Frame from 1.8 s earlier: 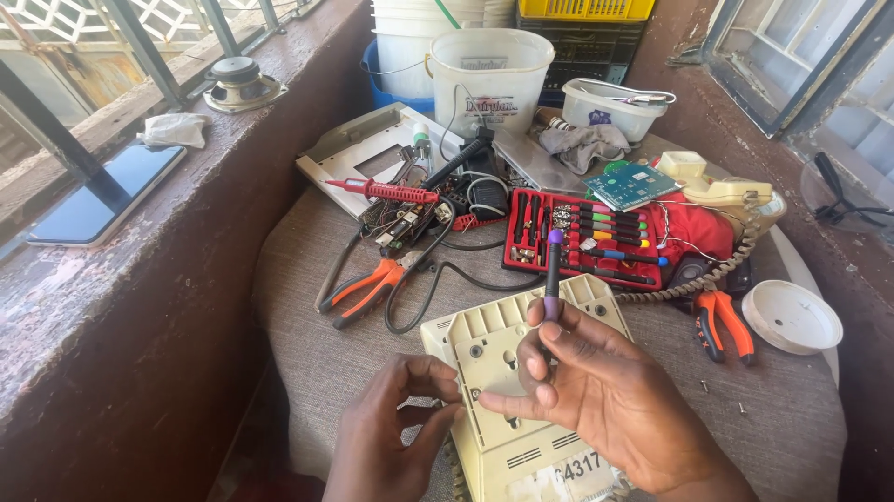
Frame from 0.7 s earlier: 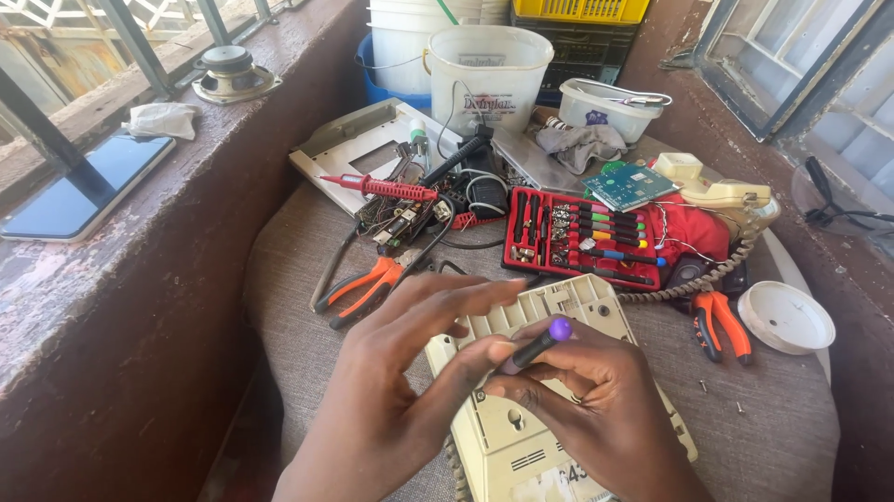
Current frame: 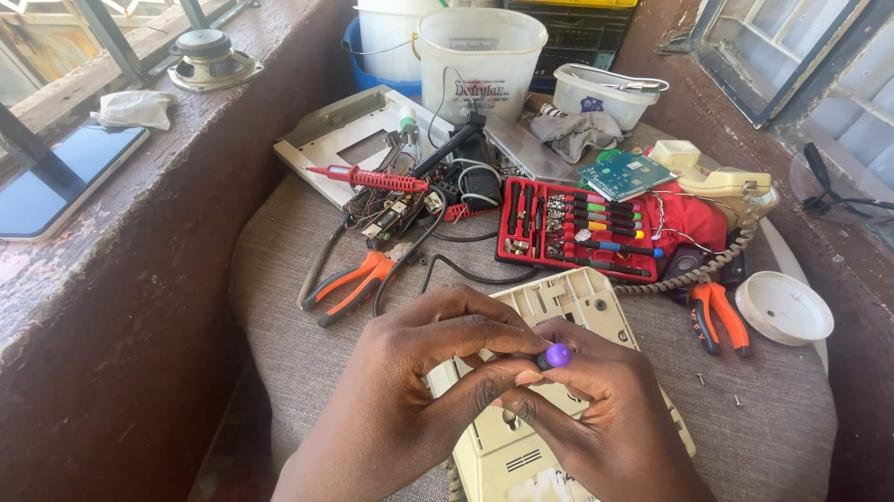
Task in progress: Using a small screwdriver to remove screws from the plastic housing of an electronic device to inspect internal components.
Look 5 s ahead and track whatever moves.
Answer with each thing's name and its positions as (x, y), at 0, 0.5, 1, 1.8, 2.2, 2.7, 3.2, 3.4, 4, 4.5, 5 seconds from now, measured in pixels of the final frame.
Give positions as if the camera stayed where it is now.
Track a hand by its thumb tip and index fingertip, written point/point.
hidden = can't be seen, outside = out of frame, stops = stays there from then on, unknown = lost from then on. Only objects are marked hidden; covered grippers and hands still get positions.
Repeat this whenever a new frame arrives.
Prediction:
small black screwdriver with purple cap: (539, 363) (536, 372) (519, 349) (470, 329) (464, 330) (490, 349) (483, 346) (486, 352) (493, 346) (495, 349) (483, 343)
left hand: (530, 372)/(544, 360) (530, 384)/(552, 363) (521, 358)/(533, 341) (509, 339)/(481, 326) (480, 338)/(506, 294) (527, 371)/(505, 343) (522, 362)/(468, 355) (506, 377)/(514, 342) (511, 371)/(506, 341) (532, 367)/(471, 369) (504, 351)/(497, 331)
right hand: (497, 397)/(495, 387) (501, 397)/(464, 384) (489, 392)/(497, 388) (472, 375)/(472, 373) (477, 370)/(454, 364) (485, 389)/(473, 386) (481, 386)/(462, 369) (492, 385)/(452, 372) (484, 390)/(479, 382) (485, 393)/(473, 387) (481, 395)/(463, 364)

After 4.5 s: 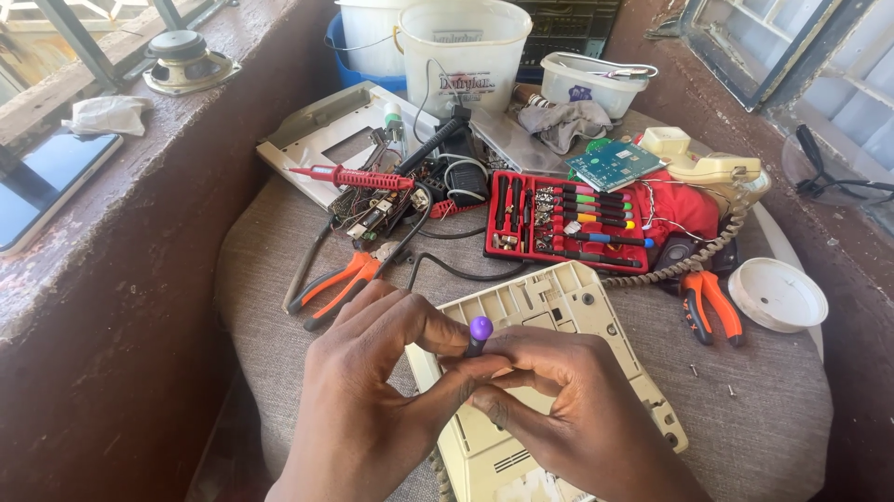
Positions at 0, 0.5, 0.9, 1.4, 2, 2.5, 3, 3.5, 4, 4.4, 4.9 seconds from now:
left hand: (509, 365)/(447, 368) (480, 349)/(472, 329) (502, 381)/(488, 337) (522, 360)/(468, 344) (521, 358)/(458, 350) (526, 355)/(476, 340) (521, 366)/(481, 342) (494, 377)/(518, 331) (503, 354)/(482, 300) (512, 363)/(487, 333) (497, 361)/(491, 323)
right hand: (465, 392)/(453, 386) (460, 394)/(443, 363) (479, 381)/(444, 363) (472, 381)/(451, 368) (474, 383)/(445, 373) (473, 377)/(453, 365) (473, 382)/(456, 367) (467, 382)/(447, 369) (463, 382)/(467, 355) (477, 380)/(474, 379) (466, 383)/(476, 346)

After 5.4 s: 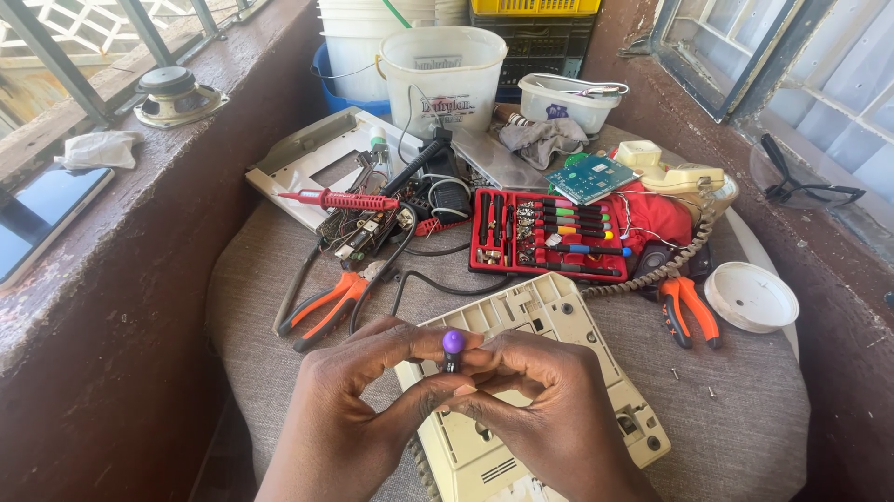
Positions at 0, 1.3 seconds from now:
left hand: (470, 382)/(476, 353) (489, 379)/(445, 353)
right hand: (446, 400)/(450, 351) (454, 392)/(432, 383)

